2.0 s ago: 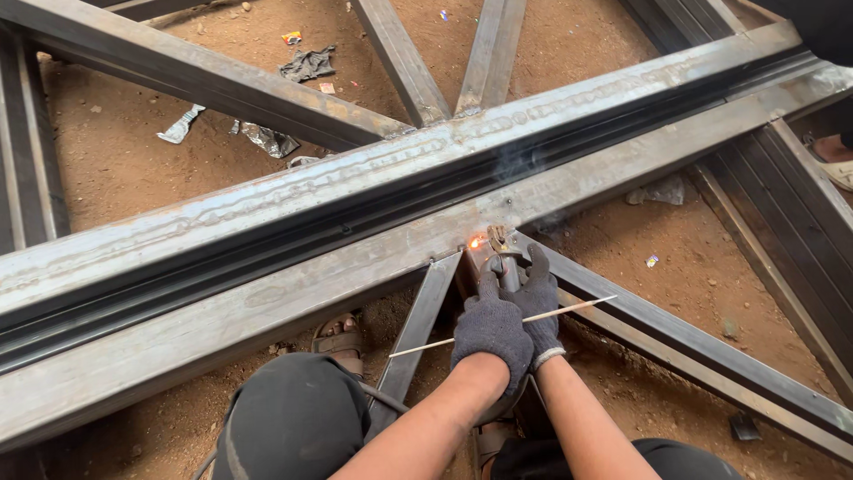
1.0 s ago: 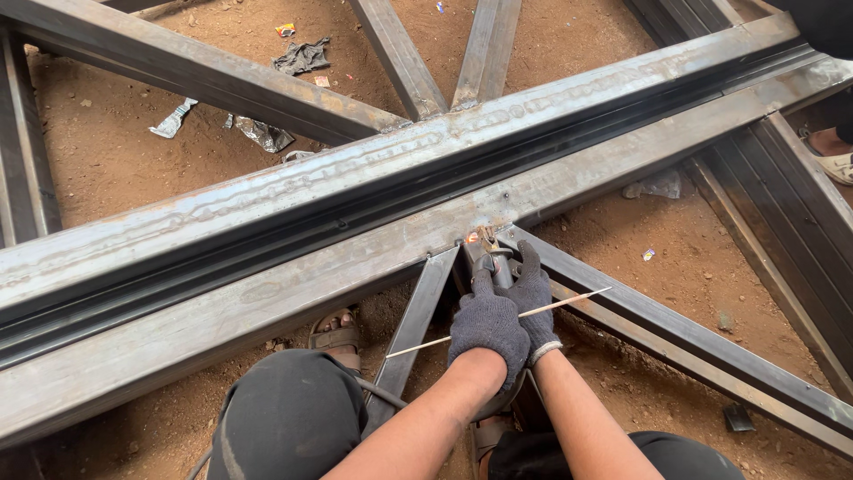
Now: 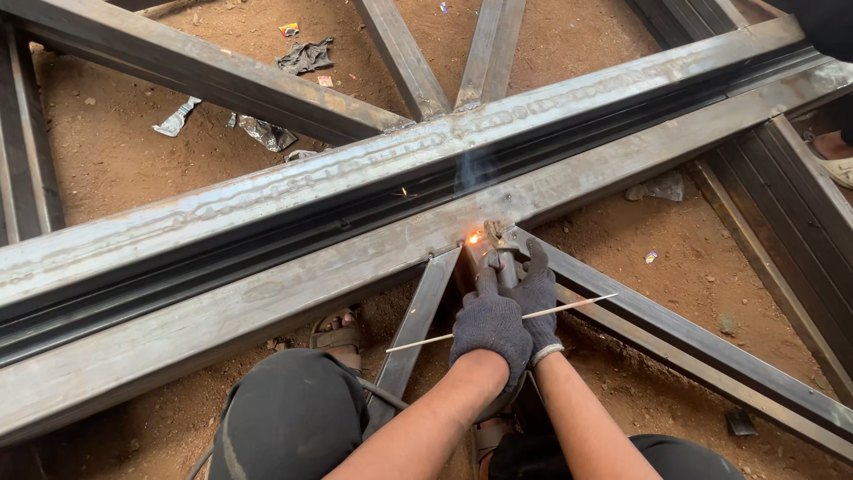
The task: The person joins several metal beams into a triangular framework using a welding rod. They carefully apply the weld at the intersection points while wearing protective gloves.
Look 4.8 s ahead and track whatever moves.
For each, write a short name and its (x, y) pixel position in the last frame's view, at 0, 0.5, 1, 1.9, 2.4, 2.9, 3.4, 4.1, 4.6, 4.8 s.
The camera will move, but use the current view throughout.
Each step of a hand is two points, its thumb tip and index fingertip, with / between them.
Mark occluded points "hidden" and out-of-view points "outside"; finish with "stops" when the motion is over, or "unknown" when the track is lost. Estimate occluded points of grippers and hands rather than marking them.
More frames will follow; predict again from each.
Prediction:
right hand: (488, 272)/(534, 236) (485, 274)/(523, 242) (491, 260)/(515, 238) (481, 280)/(523, 250) (488, 275)/(530, 252) (482, 278)/(523, 256) stops

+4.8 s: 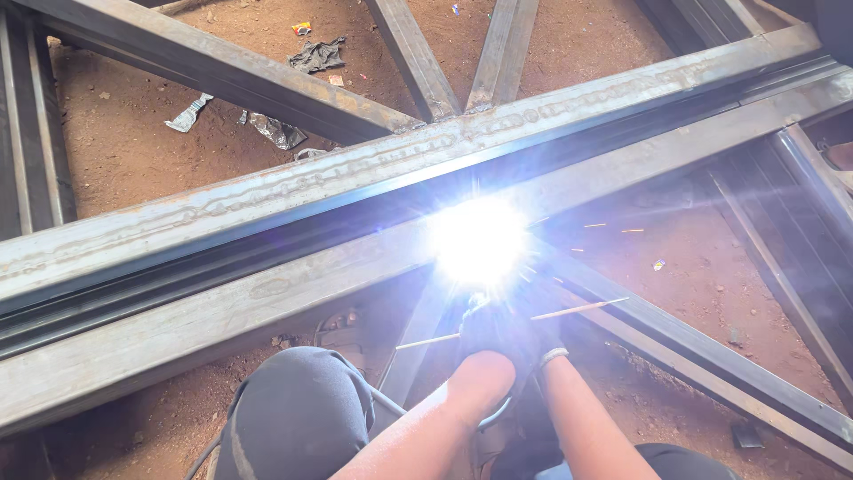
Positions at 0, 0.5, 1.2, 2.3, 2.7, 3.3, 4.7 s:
welding electrode holder with cable: (511, 268) (518, 262) (591, 256) (649, 282) (637, 315) (594, 317) (586, 328)
long thin welding rod: (512, 323) (517, 320) hidden (444, 205) (479, 216) (481, 213) (494, 208)
left hand: (525, 320)/(497, 282) (530, 323)/(507, 267) (525, 215)/(518, 208) (482, 200)/(500, 188) (515, 226)/(522, 222) (518, 227)/(530, 218) (488, 207)/(490, 213)
right hand: (490, 289)/(528, 263) (499, 273)/(541, 254) (649, 241)/(591, 230) (650, 267)/(649, 238) (645, 343)/(636, 284) (606, 354)/(590, 292) (596, 348)/(588, 302)

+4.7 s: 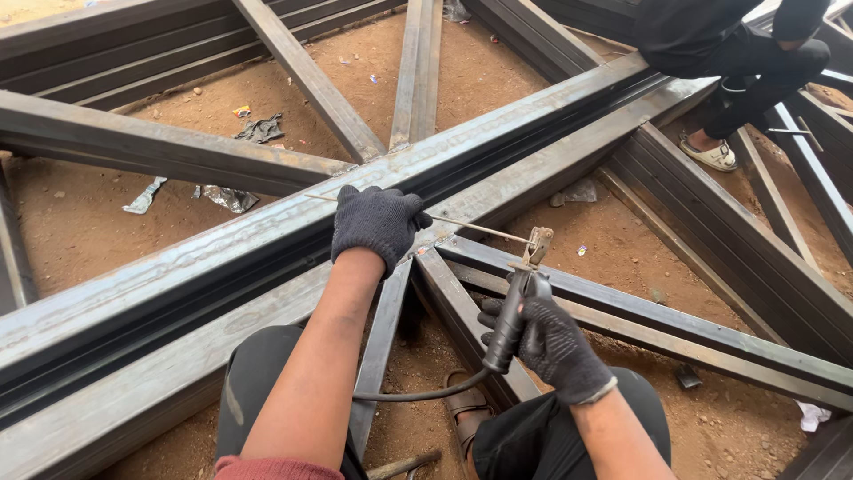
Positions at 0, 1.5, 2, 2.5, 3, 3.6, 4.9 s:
welding electrode holder with cable: (517, 300) (491, 309) (486, 320) (508, 306) stops
long thin welding rod: (420, 216) (456, 252) (445, 271) (459, 260) stops
left hand: (414, 215)/(418, 221) (476, 320)/(478, 332) (483, 346)/(476, 352) (500, 333)/(493, 337) stops
right hand: (524, 309)/(517, 282) (477, 318)/(499, 290) (479, 337)/(497, 314) (496, 322)/(520, 301) stops

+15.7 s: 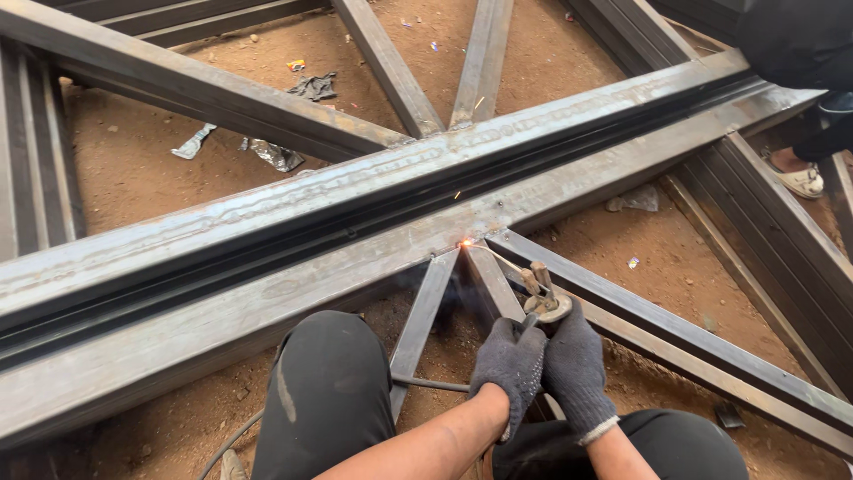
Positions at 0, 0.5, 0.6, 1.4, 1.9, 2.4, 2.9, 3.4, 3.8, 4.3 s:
welding electrode holder with cable: (546, 304) (539, 305) (538, 304) (537, 305) (542, 302) (535, 305) stops
left hand: (539, 332)/(526, 340) (533, 330)/(521, 338) (532, 329)/(520, 336) (530, 331)/(518, 337) (532, 330)/(518, 333) (529, 332)/(518, 340) (525, 330)/(515, 337) (525, 331)/(517, 338) (523, 330)/(514, 336) (519, 327)/(511, 331)
right hand: (532, 322)/(556, 308) (524, 322)/(549, 307) (524, 321)/(550, 306) (520, 324)/(543, 307) (527, 317)/(553, 303) (520, 323)/(545, 306) (517, 323)/(542, 306) stops

